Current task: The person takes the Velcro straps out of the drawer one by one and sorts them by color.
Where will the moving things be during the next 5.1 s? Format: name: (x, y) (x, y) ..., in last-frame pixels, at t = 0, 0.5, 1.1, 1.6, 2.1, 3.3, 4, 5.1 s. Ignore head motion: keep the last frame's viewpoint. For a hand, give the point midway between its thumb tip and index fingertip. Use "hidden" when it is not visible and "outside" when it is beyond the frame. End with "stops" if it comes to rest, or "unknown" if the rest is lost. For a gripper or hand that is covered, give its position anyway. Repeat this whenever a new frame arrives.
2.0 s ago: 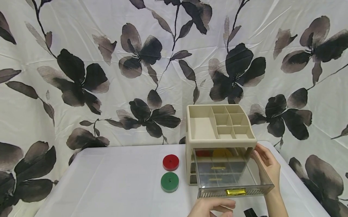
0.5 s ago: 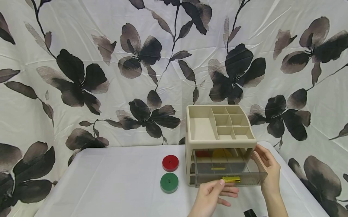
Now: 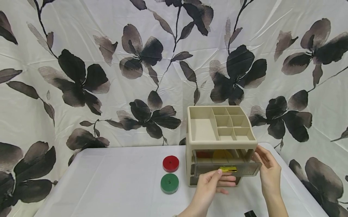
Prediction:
clear plastic drawer with gold handle: (226, 165) (224, 161) (223, 158) (222, 155) stops
clear plastic drawer with gold handle: (222, 169) (222, 169) (222, 169) (222, 169) (222, 169) (220, 169) (221, 169) (224, 180)
left hand: (222, 169) (220, 163) (218, 158) (216, 155) (218, 165) (215, 168) (215, 169) (221, 190)

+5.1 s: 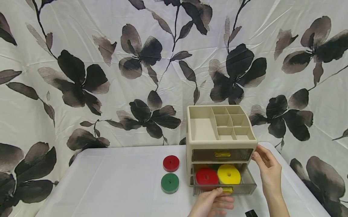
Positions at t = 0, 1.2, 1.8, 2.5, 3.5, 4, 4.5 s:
red Velcro strap roll: (207, 177) (207, 177) (207, 177) (207, 177) (207, 177) (207, 177) (210, 185)
left hand: (221, 190) (223, 201) (223, 207) (219, 205) (212, 177) (212, 180) (209, 186)

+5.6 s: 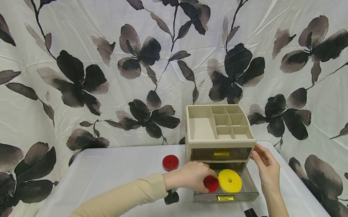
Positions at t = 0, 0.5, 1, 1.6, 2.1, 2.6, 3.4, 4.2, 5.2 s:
red Velcro strap roll: (209, 183) (211, 181) (210, 180) (205, 178) (190, 178) (173, 177) (156, 169) (152, 163) (153, 162)
left hand: (207, 184) (209, 180) (209, 180) (203, 179) (189, 179) (172, 176) (155, 168) (151, 162) (152, 161)

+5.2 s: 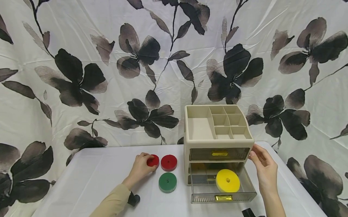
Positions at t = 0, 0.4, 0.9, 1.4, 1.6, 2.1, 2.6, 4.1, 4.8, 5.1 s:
left hand: (151, 161) (150, 161) (149, 161) (148, 162) (150, 162) (161, 163) (174, 166) (220, 170) (230, 181) (228, 185)

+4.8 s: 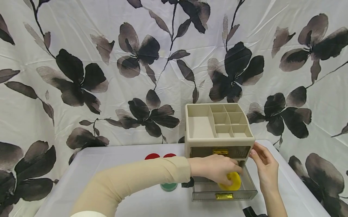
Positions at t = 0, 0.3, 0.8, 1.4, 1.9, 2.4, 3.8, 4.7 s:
yellow Velcro strap roll: (230, 180) (231, 181) (231, 182) (230, 182) (227, 182) (221, 180) (192, 190) (170, 202)
left hand: (231, 178) (229, 183) (229, 185) (226, 185) (223, 183) (219, 180) (191, 191) (170, 202)

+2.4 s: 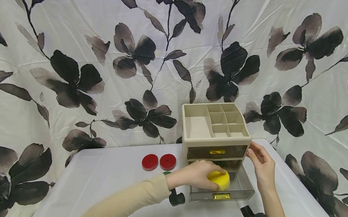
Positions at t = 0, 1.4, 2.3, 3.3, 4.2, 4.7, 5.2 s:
yellow Velcro strap roll: (219, 180) (189, 190) (167, 202) (165, 205) stops
left hand: (217, 179) (188, 191) (168, 202) (165, 207) (166, 206) (172, 204) (180, 206)

